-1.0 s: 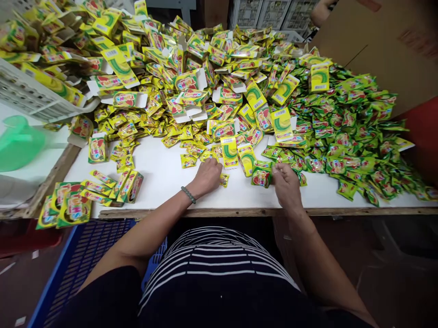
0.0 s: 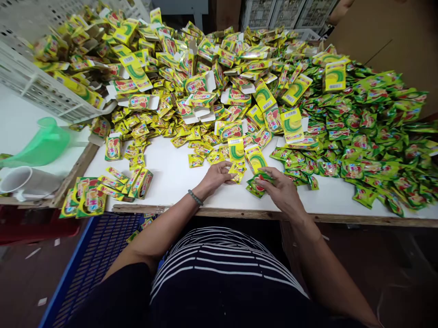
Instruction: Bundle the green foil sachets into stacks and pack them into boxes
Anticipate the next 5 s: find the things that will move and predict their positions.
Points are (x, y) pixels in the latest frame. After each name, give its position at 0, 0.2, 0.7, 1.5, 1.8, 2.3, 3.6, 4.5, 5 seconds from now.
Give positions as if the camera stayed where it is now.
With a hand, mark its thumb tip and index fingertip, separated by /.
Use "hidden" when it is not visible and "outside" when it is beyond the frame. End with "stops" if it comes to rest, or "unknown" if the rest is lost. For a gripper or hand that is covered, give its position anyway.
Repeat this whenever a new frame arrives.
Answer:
yellow-green candy box: (236, 149) (236, 149) (236, 149) (240, 145) (223, 166) (213, 168) (217, 169) (214, 166) (213, 163)
green foil sachet: (264, 179) (246, 175) (246, 175) (263, 167) (247, 157) (225, 153) (226, 153) hidden hidden
yellow foil sachet: (236, 170) (234, 172) (240, 168) (259, 159) (243, 152) hidden hidden hidden hidden
left hand: (242, 176)/(233, 168) (237, 176)/(234, 169) (243, 169)/(238, 166) (232, 157)/(234, 154) (229, 163)/(226, 164) (221, 166)/(220, 162) (223, 163)/(222, 152) (219, 159)/(217, 151) (213, 149)/(214, 145)
right hand: (255, 179)/(257, 173) (240, 175)/(242, 169) (241, 172)/(241, 167) (259, 167)/(261, 162) (245, 156)/(247, 150) (224, 150)/(229, 143) (226, 153)/(231, 145) (224, 155)/(223, 159) (219, 156)/(219, 155)

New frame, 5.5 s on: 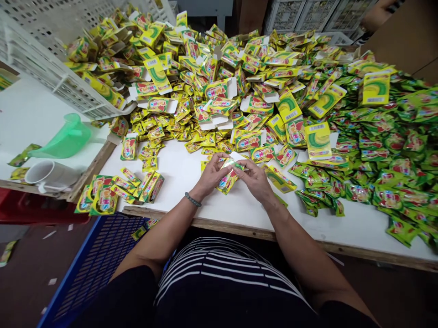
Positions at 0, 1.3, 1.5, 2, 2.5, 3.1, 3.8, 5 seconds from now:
yellow-green candy box: (229, 178) (230, 177) (229, 180) (231, 181) (229, 177) (227, 183) (226, 179) (119, 178)
bunch of yellow-green candy boxes: (126, 187) (126, 187) (126, 187) (126, 187) (126, 187) (126, 187) (126, 187) (107, 204)
left hand: (236, 167)/(229, 159) (239, 171)/(227, 160) (238, 172)/(227, 160) (239, 175)/(234, 161) (236, 167)/(232, 158) (237, 175)/(237, 166) (233, 165)/(233, 161) (142, 186)/(125, 175)
right hand: (234, 169)/(233, 166) (241, 164)/(234, 161) (237, 168)/(232, 168) (241, 170)/(239, 166) (241, 169)/(238, 164) (242, 178)/(240, 174) (236, 173)/(232, 167) unknown

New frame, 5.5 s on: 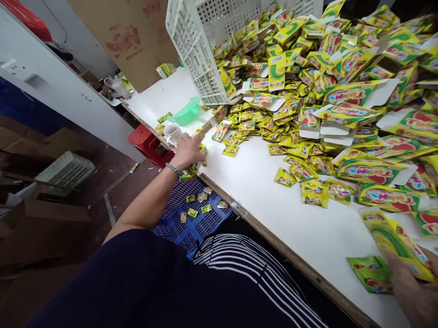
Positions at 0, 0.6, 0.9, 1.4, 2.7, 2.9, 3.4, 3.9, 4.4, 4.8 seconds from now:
yellow-green candy box: hidden hidden (413, 226) (325, 195) (285, 187) (285, 184) (288, 186) (290, 187) stops
green foil sachet: (371, 273) (371, 273) (371, 273) (371, 273) (311, 182) (297, 178) hidden hidden hidden hidden
yellow foil sachet: hidden hidden hidden hidden hidden (321, 184) (332, 186) (315, 181) (315, 178) (310, 180)
left hand: (204, 160)/(200, 140) (217, 156)/(212, 142) (210, 161)/(204, 161) (340, 204)/(329, 190) (298, 190)/(294, 186) (295, 184)/(292, 180) (297, 186)/(294, 180) (301, 187)/(303, 182) (306, 192)/(308, 190) (301, 192)/(302, 189)

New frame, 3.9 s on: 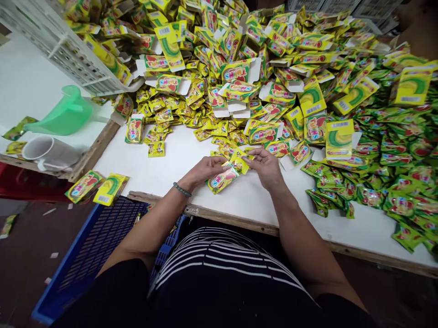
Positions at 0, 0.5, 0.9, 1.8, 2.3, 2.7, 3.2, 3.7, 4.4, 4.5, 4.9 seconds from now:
yellow-green candy box: (223, 178) (224, 181) (222, 182) (232, 173) (230, 169) (229, 170) (229, 165) (230, 165) (231, 170) stops
left hand: (232, 171)/(233, 165) (237, 175)/(237, 171) (233, 176)/(234, 172) (239, 186)/(236, 176) (240, 176)/(235, 171) (239, 176)/(233, 172) (240, 164)/(230, 149) (238, 163)/(235, 152) (235, 160)/(229, 154) stops
right hand: (245, 159)/(251, 155) (239, 161)/(248, 157) (236, 167)/(245, 165) (243, 162)/(247, 164) (243, 160)/(243, 160) (237, 162)/(238, 159) (238, 161)/(243, 153) (238, 159)/(239, 151) (238, 161)/(237, 158) (239, 161)/(238, 159) (242, 164)/(238, 161)

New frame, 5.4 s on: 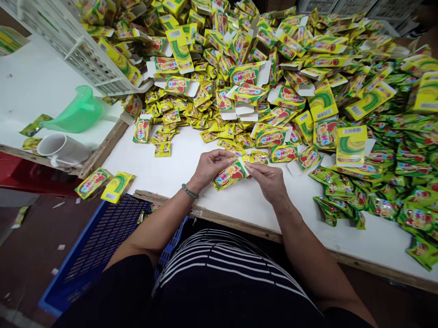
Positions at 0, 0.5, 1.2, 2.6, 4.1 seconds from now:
yellow-green candy box: (231, 173) (231, 174) (164, 171) stops
yellow-green candy box: (308, 157) (308, 157) (316, 153) (234, 181) (224, 170)
green foil sachet: hidden hidden hidden (274, 178) (233, 157)
yellow foil sachet: hidden hidden hidden (259, 158) (248, 157)
left hand: (238, 161)/(234, 158) (237, 159)/(232, 155) (212, 162)/(209, 156) (245, 176)/(242, 168) (233, 164)/(227, 158)
right hand: (246, 169)/(243, 165) (239, 169)/(235, 159) (312, 167)/(297, 155) (274, 173)/(281, 176) (245, 157)/(250, 154)

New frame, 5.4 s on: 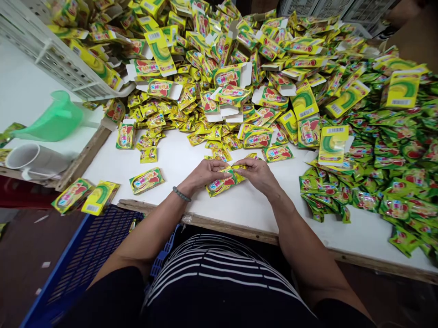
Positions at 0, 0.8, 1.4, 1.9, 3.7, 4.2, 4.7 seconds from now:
yellow-green candy box: (222, 183) (221, 183) (221, 176) (224, 178) (152, 180) stops
yellow-green candy box: (277, 153) (277, 153) (277, 153) (277, 153) (228, 168) (234, 173) (240, 174)
yellow foil sachet: hidden (255, 160) hidden hidden (247, 161) (244, 162) hidden
left hand: (233, 178)/(231, 170) (235, 178)/(231, 168) (232, 169)/(226, 159) (234, 169)/(225, 158) (230, 166)/(224, 161) (235, 170)/(232, 165) (243, 172)/(236, 165)
right hand: (232, 169)/(233, 167) (230, 167)/(229, 156) (229, 166)/(228, 161) (231, 164)/(231, 160) (243, 156)/(252, 157) (239, 162)/(243, 161) (301, 190)/(319, 182)

